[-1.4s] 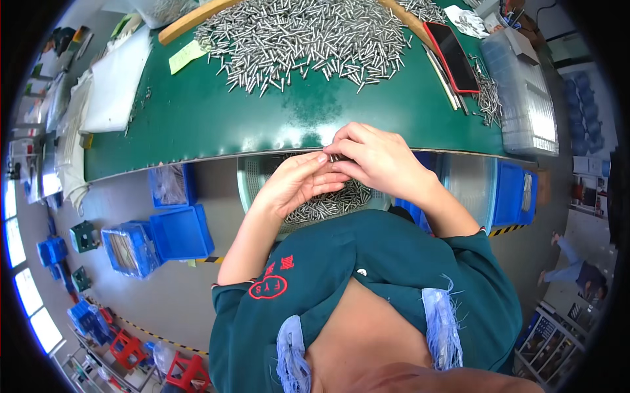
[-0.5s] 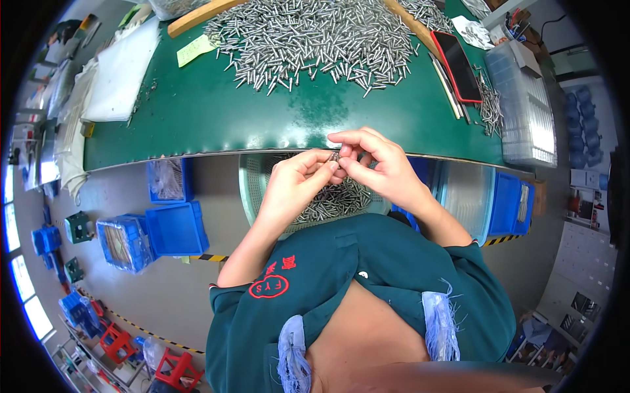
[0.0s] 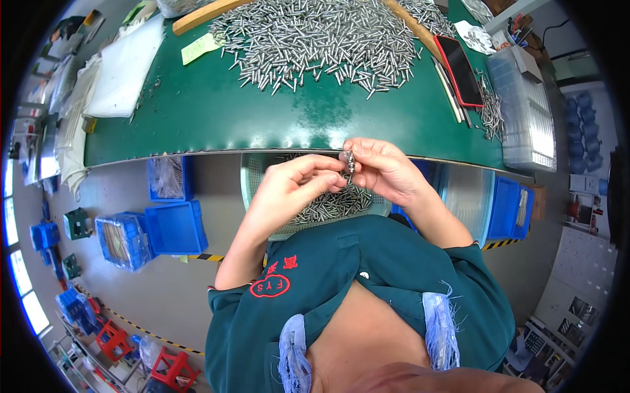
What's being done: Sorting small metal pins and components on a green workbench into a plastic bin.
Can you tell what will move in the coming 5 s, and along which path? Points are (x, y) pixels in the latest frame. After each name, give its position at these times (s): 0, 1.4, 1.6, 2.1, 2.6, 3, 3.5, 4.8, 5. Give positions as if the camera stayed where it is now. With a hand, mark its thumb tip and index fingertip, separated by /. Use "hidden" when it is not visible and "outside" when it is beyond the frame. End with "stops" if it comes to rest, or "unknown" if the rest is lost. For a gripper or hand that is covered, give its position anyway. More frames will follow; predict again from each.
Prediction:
left hand: (330, 176)/(338, 165) (298, 116)/(320, 99) (299, 121)/(317, 104) (169, 112)/(162, 99) (276, 124)/(295, 108) (171, 106)/(154, 93) (250, 88)/(253, 77) (286, 104)/(280, 98) (279, 98)/(277, 74)
right hand: (354, 144)/(338, 149) (383, 106)/(377, 102) (381, 107)/(376, 103) (385, 107)/(378, 99) (386, 108)/(380, 99) (386, 110)/(380, 96) (375, 114)/(374, 95) (355, 125)/(353, 112) (355, 125)/(353, 112)

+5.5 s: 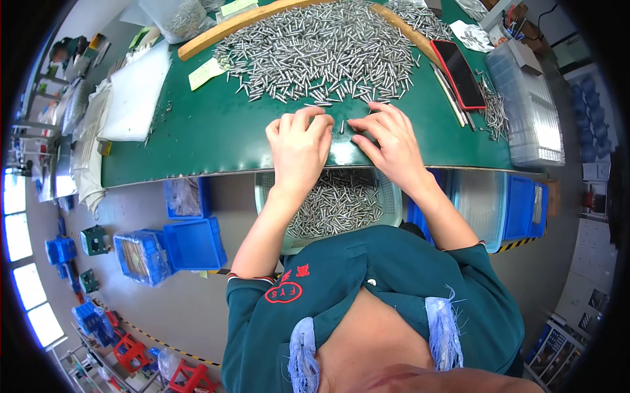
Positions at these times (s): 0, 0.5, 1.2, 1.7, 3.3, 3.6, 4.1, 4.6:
bunch of small metal pins: (344, 126) (342, 129) (346, 126) (336, 133) (346, 167) (345, 168) (343, 169) (347, 181)
left hand: (326, 129)/(327, 123) (289, 121)/(284, 123) (318, 118)/(309, 111) (325, 139)/(329, 134) (345, 171)/(357, 176) (345, 173)/(355, 176) (343, 173)/(355, 174) (346, 193)/(349, 184)
right hand: (357, 140)/(355, 123) (351, 139)/(351, 127) (352, 134)/(351, 126) (346, 139)/(343, 128) (356, 172)/(350, 156) (356, 173)/(353, 161) (354, 174)/(350, 164) (351, 170)/(345, 170)

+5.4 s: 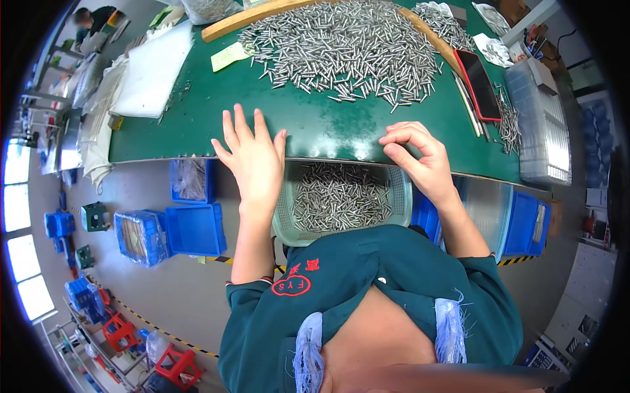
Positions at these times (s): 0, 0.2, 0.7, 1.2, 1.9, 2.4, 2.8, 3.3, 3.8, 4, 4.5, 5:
bunch of small metal pins: hidden hidden hidden (345, 103) (346, 121) (350, 133) (350, 136) (359, 134) (354, 136) (352, 137) (347, 139) (353, 137)
left hand: (285, 134)/(270, 111) (326, 134)/(319, 106) (277, 132)/(257, 111) (336, 107)/(332, 100) (333, 99)/(330, 89) (343, 144)/(342, 132) (343, 144)/(341, 136) (332, 137)/(327, 129) (350, 147)/(353, 137) (350, 148)/(353, 137) (335, 148)/(335, 135) (340, 147)/(338, 141)
right hand: (384, 152)/(384, 146) (376, 154)/(377, 146) (382, 140)/(382, 129) (359, 111)/(359, 102) (347, 131)/(352, 117) (359, 139)/(358, 125) (358, 145)/(361, 134) (371, 131)/(372, 127) (422, 67)/(423, 66) (459, 23)/(462, 20) (375, 141)/(375, 124) (359, 150)/(358, 124)

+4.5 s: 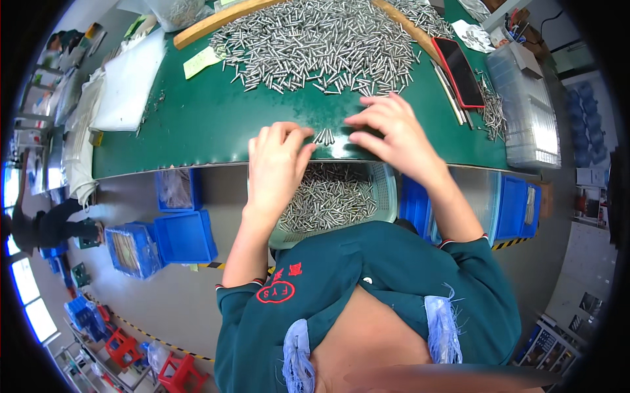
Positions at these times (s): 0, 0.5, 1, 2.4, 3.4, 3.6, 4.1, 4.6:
bunch of small metal pins: (324, 138) (330, 135) (338, 145) (337, 161) hidden hidden hidden hidden
bunch of small metal pins: hidden hidden hidden hidden hidden hidden (330, 103) (336, 129)
left hand: (313, 148)/(312, 134) (318, 146)/(315, 140) (321, 173)/(331, 172) (335, 166)/(347, 167) (294, 129)/(289, 127) (306, 101)/(309, 86) (310, 125)/(321, 110) (326, 136)/(332, 126)
right hand: (353, 138)/(352, 120) (337, 147)/(335, 121) (336, 154)/(335, 140) (344, 165)/(339, 153) (351, 154)/(354, 151) (360, 111)/(354, 94) (351, 116)/(346, 108) (345, 136)/(344, 122)

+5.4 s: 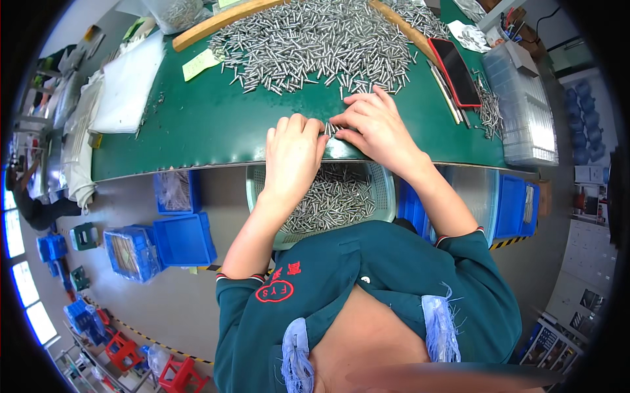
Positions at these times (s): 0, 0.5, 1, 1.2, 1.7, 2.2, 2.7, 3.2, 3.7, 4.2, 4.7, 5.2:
bunch of small metal pins: (330, 130) (329, 139) (340, 164) (338, 161) (337, 164) (337, 165) (345, 164) (328, 186) hidden hidden hidden hidden
left hand: (323, 140)/(318, 132) (320, 150)/(319, 143) (331, 159)/(347, 167) (337, 165)/(349, 170) (336, 170)/(348, 171) (336, 170)/(347, 175) (335, 177)/(344, 171) (281, 137)/(286, 126) (284, 93)/(284, 84) (310, 133)/(315, 118) (315, 128)/(316, 121) (315, 108)/(316, 102)
right hand: (342, 136)/(339, 122) (333, 148)/(331, 130) (344, 170)/(336, 155) (347, 167)/(337, 148) (347, 170)/(344, 159) (345, 171)/(339, 160) (346, 151)/(339, 155) (339, 177)/(332, 175) (324, 106)/(318, 88) (340, 138)/(339, 123) (333, 131)/(334, 120) (340, 125)/(340, 116)

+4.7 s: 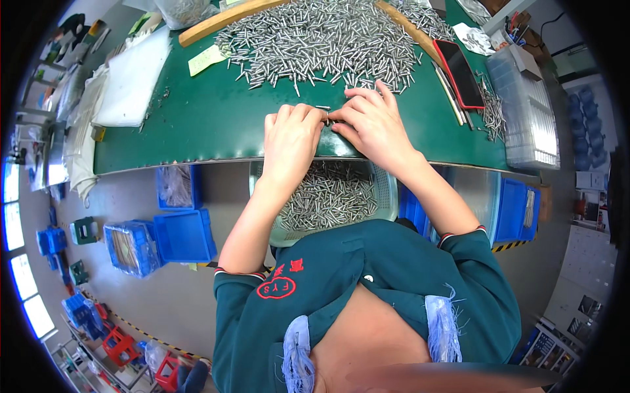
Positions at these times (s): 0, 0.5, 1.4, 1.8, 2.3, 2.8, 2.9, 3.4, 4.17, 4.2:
bunch of small metal pins: (326, 118) (338, 116) (341, 125) (343, 129) (340, 140) (337, 157) (338, 158) (336, 156) (355, 138) (360, 130)
left hand: (319, 126)/(321, 119) (320, 106)/(320, 100) (255, 117)/(259, 103) (239, 124)/(232, 109) (315, 161)/(321, 164) (337, 161)/(349, 167) (338, 162)/(349, 168) (336, 161)/(348, 161) (336, 157)/(341, 148) (332, 155)/(338, 144)
right hand: (337, 129)/(338, 118) (344, 124)/(344, 114) (344, 133)/(340, 121) (346, 136)/(343, 123) (344, 147)/(339, 133) (346, 165)/(337, 146) (346, 165)/(339, 146) (349, 159)/(340, 144) (354, 132)/(347, 134) (362, 121)/(352, 127)

